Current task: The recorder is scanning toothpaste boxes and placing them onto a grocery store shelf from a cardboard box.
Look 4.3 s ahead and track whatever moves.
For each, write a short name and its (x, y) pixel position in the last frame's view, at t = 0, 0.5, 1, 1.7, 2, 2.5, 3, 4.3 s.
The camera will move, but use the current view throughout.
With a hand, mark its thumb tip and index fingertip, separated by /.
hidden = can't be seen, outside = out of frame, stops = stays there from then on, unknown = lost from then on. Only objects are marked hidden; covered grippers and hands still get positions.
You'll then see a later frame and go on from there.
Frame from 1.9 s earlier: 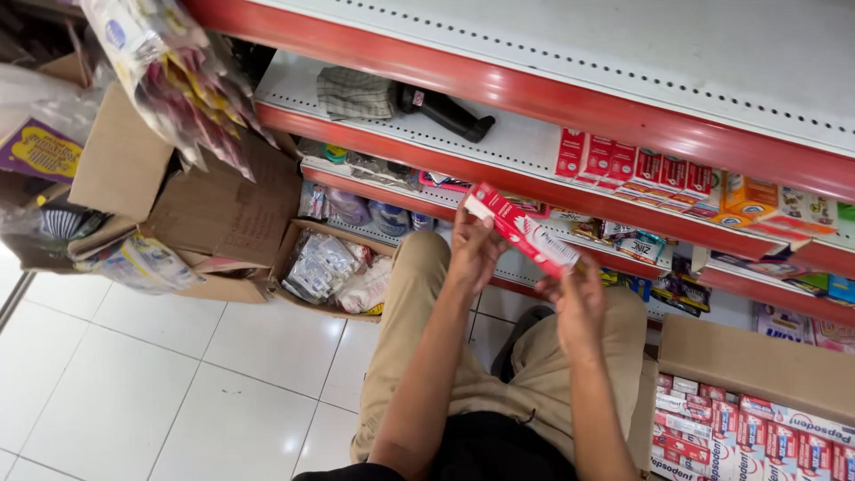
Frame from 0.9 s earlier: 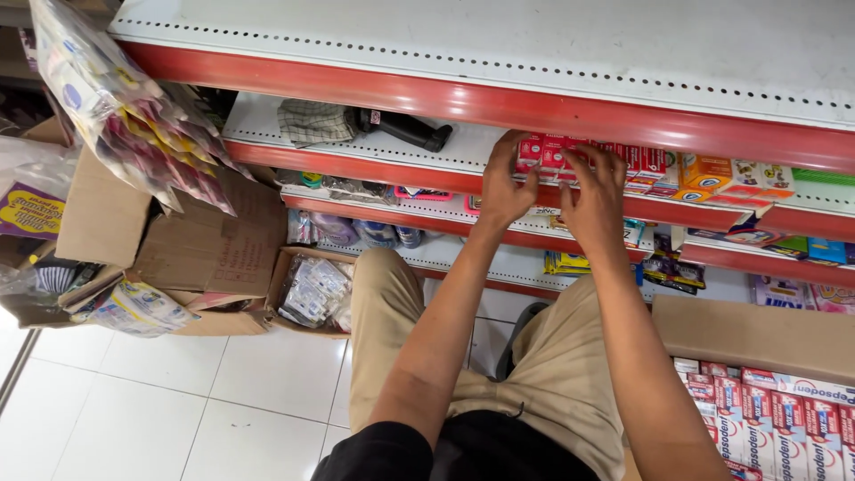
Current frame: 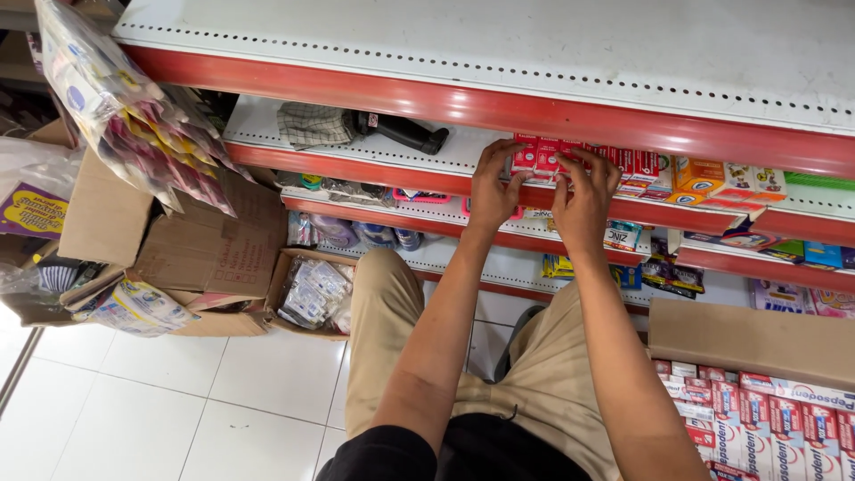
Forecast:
left hand: (532, 172)/(521, 144) (529, 171)/(521, 139) (528, 168)/(521, 135) (500, 121)/(508, 112) (514, 131)/(519, 127) (512, 134)/(516, 130) (604, 280)/(603, 269) (576, 290)/(582, 287)
right hand: (558, 178)/(556, 158) (555, 176)/(555, 158) (554, 177)/(554, 154) (633, 146)/(651, 124) (628, 147)/(632, 136) (640, 142)/(638, 139) (649, 362)/(654, 351) (621, 361)/(644, 344)

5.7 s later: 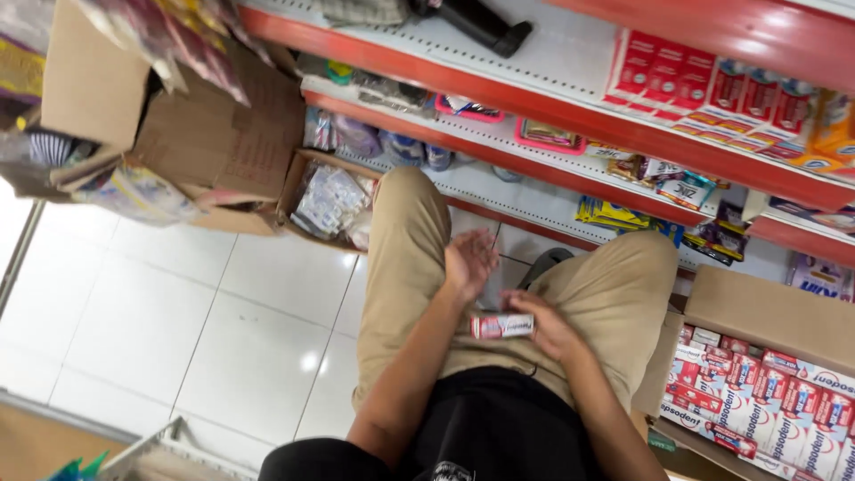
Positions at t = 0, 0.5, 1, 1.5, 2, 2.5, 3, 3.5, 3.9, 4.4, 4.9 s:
small Pepsodent toothpaste box: (502, 326) (512, 263) (558, 233) (411, 183) (373, 187) (425, 182) (468, 187) (488, 178) (519, 214) (506, 196) (505, 194)
green checked cloth: (363, 9) (363, 9) (363, 9) (363, 9) (315, 65) (408, 230) (491, 256) (500, 247) (530, 189) (570, 191) (508, 236)
left hand: (467, 234)/(484, 230) (445, 215)/(455, 209) (569, 244)/(580, 247) (396, 185)/(428, 179) (360, 189)/(378, 186) (412, 205)/(429, 197) (442, 187)/(469, 184) (467, 176)/(494, 186) (497, 193)/(512, 182) (491, 186)/(512, 189) (488, 196)/(514, 199)
right hand: (512, 301)/(499, 302) (519, 274)/(510, 272) (586, 278)/(574, 267) (452, 167)/(455, 151) (358, 83)/(333, 40) (437, 242)/(416, 209) (508, 269)/(497, 244) (517, 262)/(505, 224) (534, 203)/(534, 164) (570, 214)/(574, 174) (522, 257)/(510, 220)

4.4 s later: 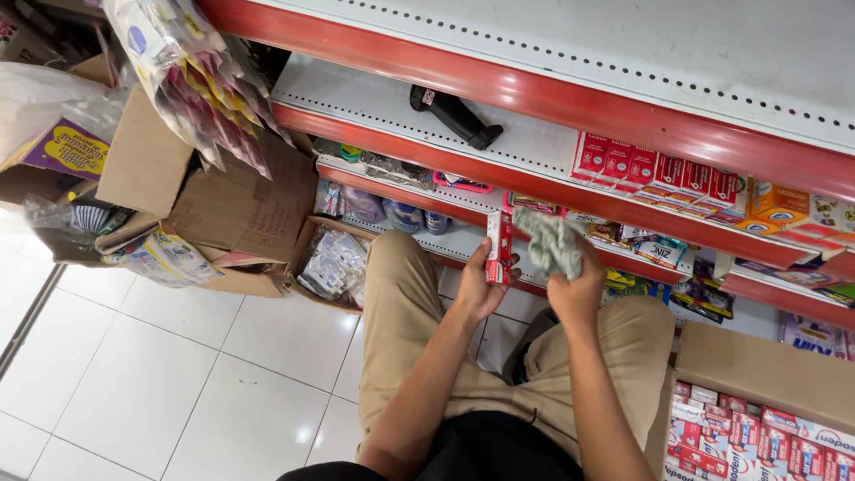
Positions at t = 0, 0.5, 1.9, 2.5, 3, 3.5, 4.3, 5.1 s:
small Pepsodent toothpaste box: (498, 247) (498, 245) (510, 278) (503, 258) (492, 251) (494, 246) (506, 255) (462, 231)
green checked cloth: (550, 243) (499, 282) (515, 247) (549, 259) (542, 315) (541, 293) (561, 257) (470, 263)
left hand: (485, 238)/(503, 241) (482, 247)/(506, 250) (503, 250)/(522, 244) (494, 241)/(511, 241) (476, 237)/(495, 237) (486, 239)/(480, 235) (509, 266)/(501, 246) (480, 252)/(461, 233)
right hand: (553, 264)/(555, 229) (513, 301)/(501, 268) (523, 268)/(516, 232) (561, 275)/(556, 241) (533, 331)/(524, 306) (546, 296)/(541, 282) (563, 270)/(565, 247) (481, 281)/(473, 252)

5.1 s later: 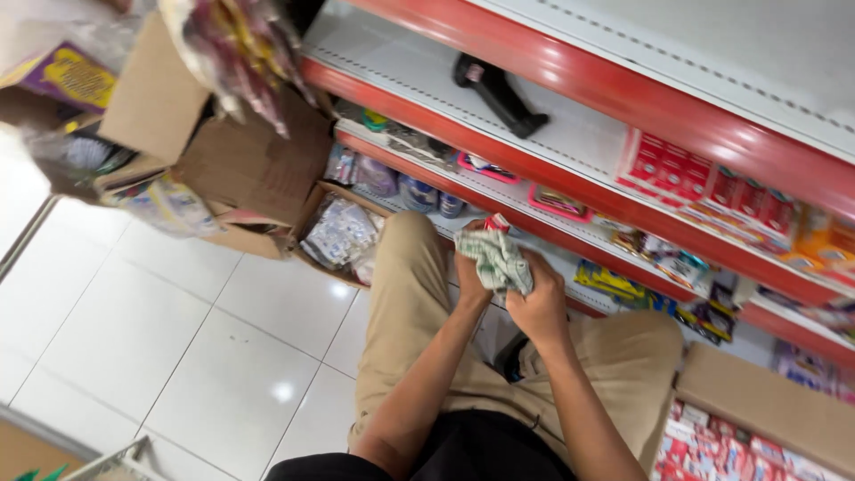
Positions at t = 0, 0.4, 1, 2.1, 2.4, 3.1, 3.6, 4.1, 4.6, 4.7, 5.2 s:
small Pepsodent toothpaste box: (496, 226) (490, 231) (422, 201) (474, 250) (476, 249) (469, 219) (471, 193) (618, 168) (630, 169) (632, 165) (637, 166)
green checked cloth: (494, 259) (418, 90) (386, 251) (386, 251) (386, 251) (386, 251) hidden hidden hidden hidden hidden
black barcode scanner: (498, 95) (498, 95) (508, 91) (546, 296) (543, 292) (487, 133) (473, 77) (489, 96) stops
left hand: (510, 250)/(494, 228) (497, 231)/(478, 218) (400, 187)/(416, 177) (473, 232)/(488, 225) (477, 236)/(494, 225) (455, 210)/(452, 186) (468, 219)/(445, 207) (629, 205)/(589, 180) (620, 205)/(616, 162) (622, 202)/(616, 157) (639, 191)/(658, 152)
right hand: (512, 280)/(509, 250) (421, 124)/(427, 53) (501, 120)/(516, 55) (538, 317)/(543, 317) (531, 312)/(538, 314) (491, 166)/(500, 123) (490, 103)/(505, 55) (626, 256)/(642, 242) (677, 208)/(715, 157) (670, 207)/(693, 166) (673, 209)/(691, 174)

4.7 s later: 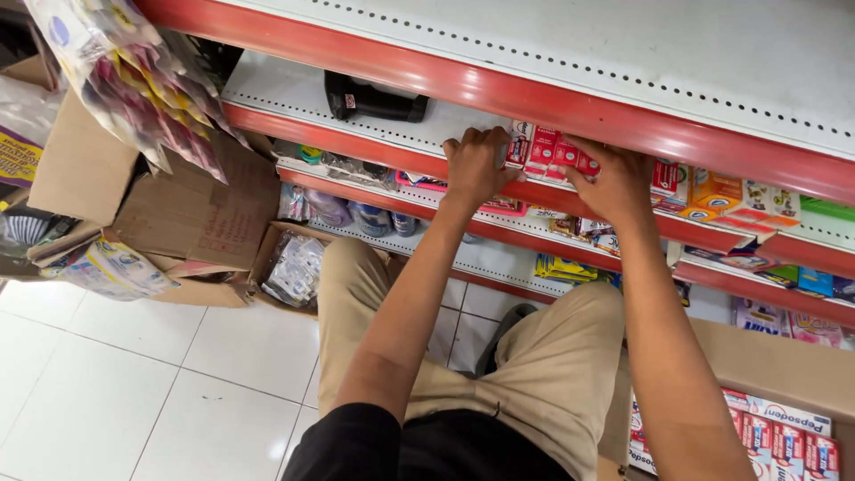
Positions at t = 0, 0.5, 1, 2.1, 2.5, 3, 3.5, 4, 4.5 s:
small Pepsodent toothpaste box: (518, 144) (521, 144) (520, 140) hidden hidden hidden (536, 175) stops
green checked cloth: hidden hidden hidden (343, 268) (336, 240) (596, 325) (618, 330) (618, 330) (601, 346)
small Pepsodent toothpaste box: hidden hidden hidden hidden hidden hidden hidden (718, 430) (523, 313)
left hand: (520, 179)/(506, 140) (531, 167)/(537, 130) (517, 171)/(527, 134) (351, 285)/(349, 286) (359, 261)/(325, 237) (575, 327)/(564, 285) (643, 384)/(652, 371) (629, 370)/(649, 364) (514, 286)/(536, 288)
right hand: (557, 176)/(566, 137) (559, 177)/(567, 144) (566, 179)/(573, 149) (346, 282)/(335, 273) (386, 258)/(390, 236) (595, 332)/(637, 317) (671, 436)/(694, 419) (732, 450)/(746, 451) (584, 382)/(588, 337)

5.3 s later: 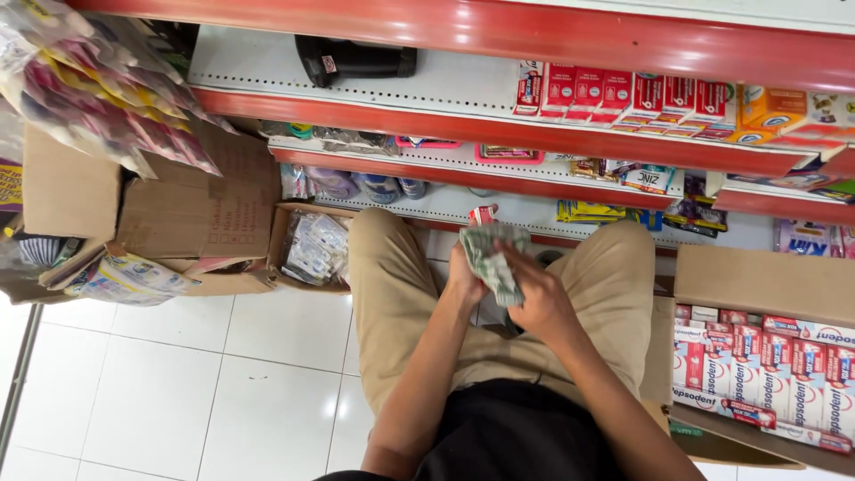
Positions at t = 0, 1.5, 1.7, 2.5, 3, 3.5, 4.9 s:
green checked cloth: (494, 261) (543, 261) (521, 218) (499, 223) (535, 218) (514, 280) (499, 286)
small Pepsodent toothpaste box: (482, 230) (482, 227) (503, 245) (486, 244) (482, 231) (475, 231) (474, 228)
left hand: (474, 223)/(492, 206) (467, 206)/(485, 202) (489, 215)/(503, 210) (480, 214)/(499, 221) (468, 209)/(479, 208) (465, 203)/(487, 216) (452, 212)/(471, 211)
right hand: (506, 282)/(497, 254) (558, 268)/(553, 246) (530, 239)/(524, 221) (512, 246)/(506, 229) (548, 238)/(542, 224) (536, 295)/(522, 283) (523, 300)/(511, 285)

